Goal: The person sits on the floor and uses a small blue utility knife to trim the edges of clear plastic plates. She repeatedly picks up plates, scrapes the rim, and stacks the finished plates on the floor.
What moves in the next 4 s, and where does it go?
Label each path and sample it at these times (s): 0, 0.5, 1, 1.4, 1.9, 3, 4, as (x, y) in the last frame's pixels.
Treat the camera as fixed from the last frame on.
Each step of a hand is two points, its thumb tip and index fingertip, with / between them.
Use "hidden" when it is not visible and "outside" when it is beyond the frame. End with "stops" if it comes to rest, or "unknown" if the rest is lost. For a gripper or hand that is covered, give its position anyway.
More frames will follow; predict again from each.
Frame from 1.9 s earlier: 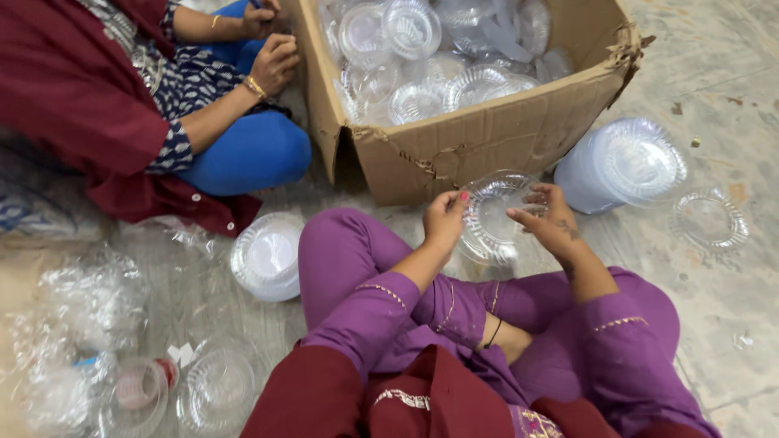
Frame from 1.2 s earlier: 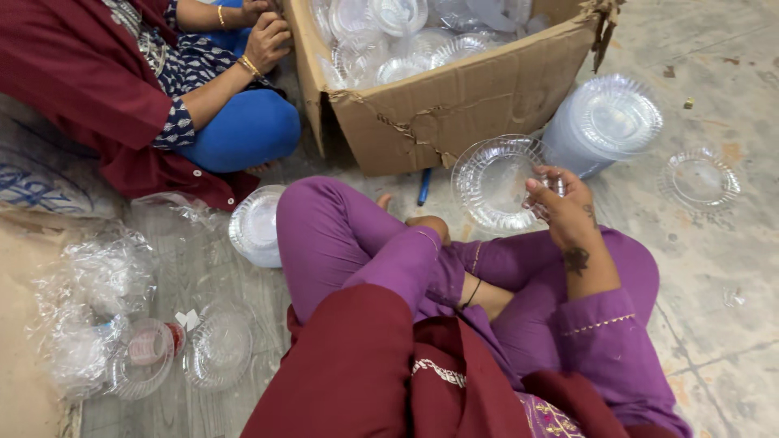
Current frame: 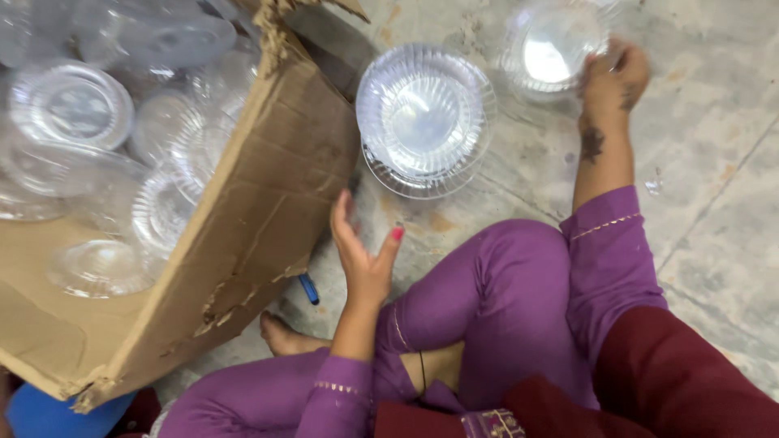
clear plastic plate: (557, 44) (408, 90) hidden hidden hidden hidden hidden
tall stack of clear plastic plates: (424, 124) (424, 124) (421, 109) (409, 194) (339, 303) (321, 349) (328, 343)
left hand: (399, 227)/(344, 194) (379, 165)/(350, 142) (352, 106)/(383, 87) (342, 195)/(365, 170) (260, 275)/(302, 252) (309, 346)/(252, 318) outside/(257, 380)
right hand: (593, 45)/(613, 26) (457, 61)/(461, 33) (481, 32)/(431, 55) (451, 125)/(407, 149) (332, 230)/(315, 252) (346, 335)/(360, 271) (358, 392)/(349, 327)

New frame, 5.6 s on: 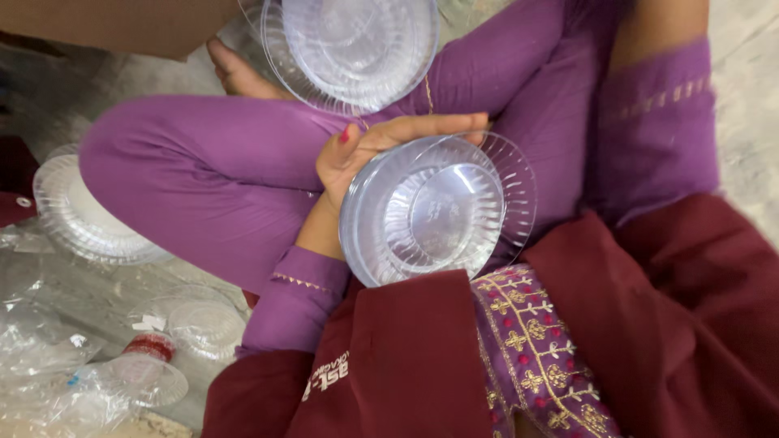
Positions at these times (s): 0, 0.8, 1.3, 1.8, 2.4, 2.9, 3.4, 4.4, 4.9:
short stack of clear plastic plates: (424, 213) (424, 215) (432, 214) (432, 214) (430, 211) (428, 213) (429, 212) (431, 204) (442, 180)
left hand: (344, 120)/(464, 126) (356, 126)/(445, 111) (380, 123)/(457, 145) (378, 123)/(467, 138) (382, 116)/(465, 135) (381, 116)/(455, 138) (387, 118)/(457, 140) (401, 102)/(468, 122) (416, 76)/(469, 104)

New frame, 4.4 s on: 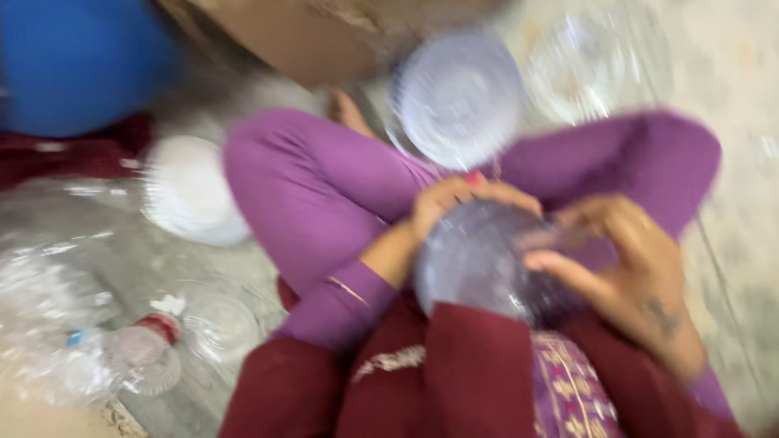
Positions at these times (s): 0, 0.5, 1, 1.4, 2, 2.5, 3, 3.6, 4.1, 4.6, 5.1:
short stack of clear plastic plates: (481, 262) (492, 245) (481, 273) (481, 273) (483, 272) (483, 273) (483, 274) (470, 277) stops
thin bunch of clear plastic plates: hidden hidden hidden hidden hidden hidden hidden (533, 318) (531, 322) (529, 328) (515, 313)
left hand: (474, 173)/(527, 203) (490, 157)/(529, 189) (471, 182)/(527, 215) (474, 184)/(525, 213) (479, 186)/(528, 221) (488, 185)/(535, 227) (490, 187)/(535, 229) (479, 222)/(549, 233) (482, 238)/(527, 230) (480, 237)/(532, 228) (481, 240)/(534, 224)
right hand: (540, 263)/(579, 233) (543, 244)/(570, 223) (529, 297)/(564, 269) (521, 300)/(564, 270) (523, 312)/(565, 279) (516, 319)/(559, 283) (522, 323)/(565, 287) (565, 332)/(593, 314) (582, 338)/(608, 320) (574, 337)/(603, 321) (570, 318)/(596, 303)

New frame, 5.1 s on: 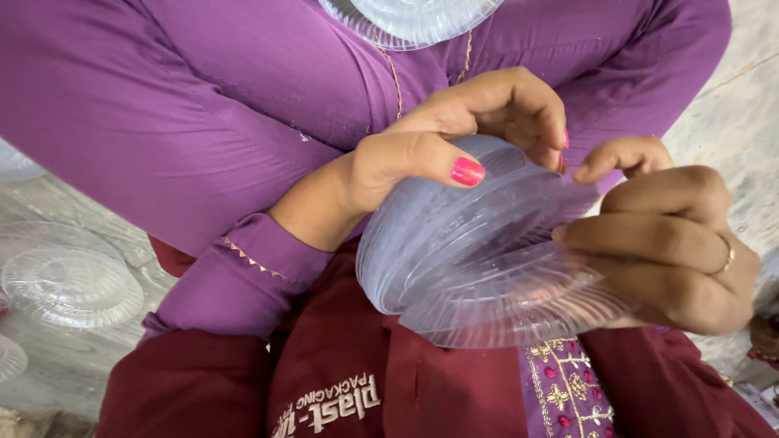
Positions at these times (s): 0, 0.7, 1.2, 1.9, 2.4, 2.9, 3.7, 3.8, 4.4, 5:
thin bunch of clear plastic plates: (517, 292) (542, 247) (683, 90) (585, 89) (609, 29) outside stops
few clear plastic plates: hidden hidden hidden hidden hidden hidden (532, 272) (536, 279) (537, 248) outside
left hand: (468, 180)/(539, 148) (464, 179)/(519, 152) (458, 167)/(543, 108) (496, 136)/(548, 108) (487, 146)/(559, 100) (485, 112)/(529, 123) (479, 128)/(535, 150) (479, 131)/(542, 134) (484, 127)/(533, 134) (465, 114)/(539, 143)
right hand: (586, 291)/(612, 262) (548, 262)/(600, 216) (720, 57)/(742, 23) (671, 48)/(615, 39) unknown

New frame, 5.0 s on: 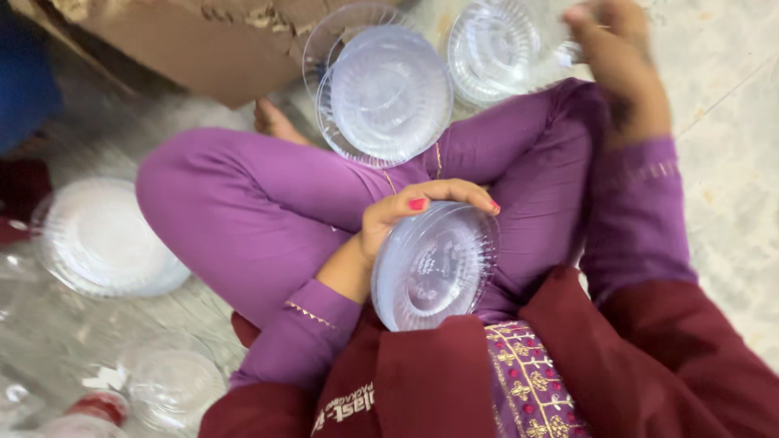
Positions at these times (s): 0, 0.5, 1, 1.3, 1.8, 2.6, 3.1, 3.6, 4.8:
short stack of clear plastic plates: (435, 266) (428, 261) (424, 258) (416, 282) (442, 289) (456, 292) (456, 294) (457, 296) (450, 301)
left hand: (419, 197)/(484, 207) (419, 160)/(463, 189) (364, 186)/(404, 172) (401, 224)/(430, 173) (418, 237)/(458, 217) (422, 256)/(469, 215) (425, 261)/(476, 220) (422, 264)/(476, 222) (419, 268)/(475, 228)
right hand: (575, 19)/(579, 16) (504, 203)/(499, 147) (437, 252)/(410, 215) (437, 285)/(403, 211) (448, 273)/(446, 234) (488, 306)/(507, 309) (496, 316)/(524, 316) (488, 325)/(486, 314) (468, 309)/(491, 321)

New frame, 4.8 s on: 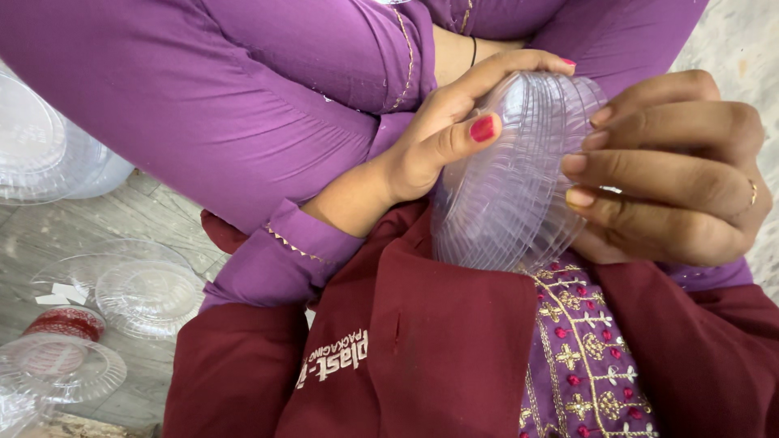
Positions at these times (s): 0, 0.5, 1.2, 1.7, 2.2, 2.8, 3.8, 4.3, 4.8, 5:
short stack of clear plastic plates: (517, 175) (517, 175) (518, 178) (518, 178) (517, 178) (515, 179) (529, 181) outside outside outside
pair of clear plastic plates: hidden hidden hidden hidden hidden hidden hidden (434, 121) (465, 86) (458, 81)
left hand: (488, 127)/(548, 76) (490, 130)/(552, 73) (496, 134)/(555, 78) (494, 135)/(557, 79) (491, 141)/(560, 79) (495, 144)/(565, 82) (480, 123)/(552, 76) (373, 5)/outside outside outside
right hand: (544, 183)/(582, 197) (536, 214)/(577, 175) (551, 211)/(593, 191) (534, 223)/(558, 173) (549, 218)/(572, 189) (536, 229)/(554, 177) (550, 196)/(547, 144) unknown

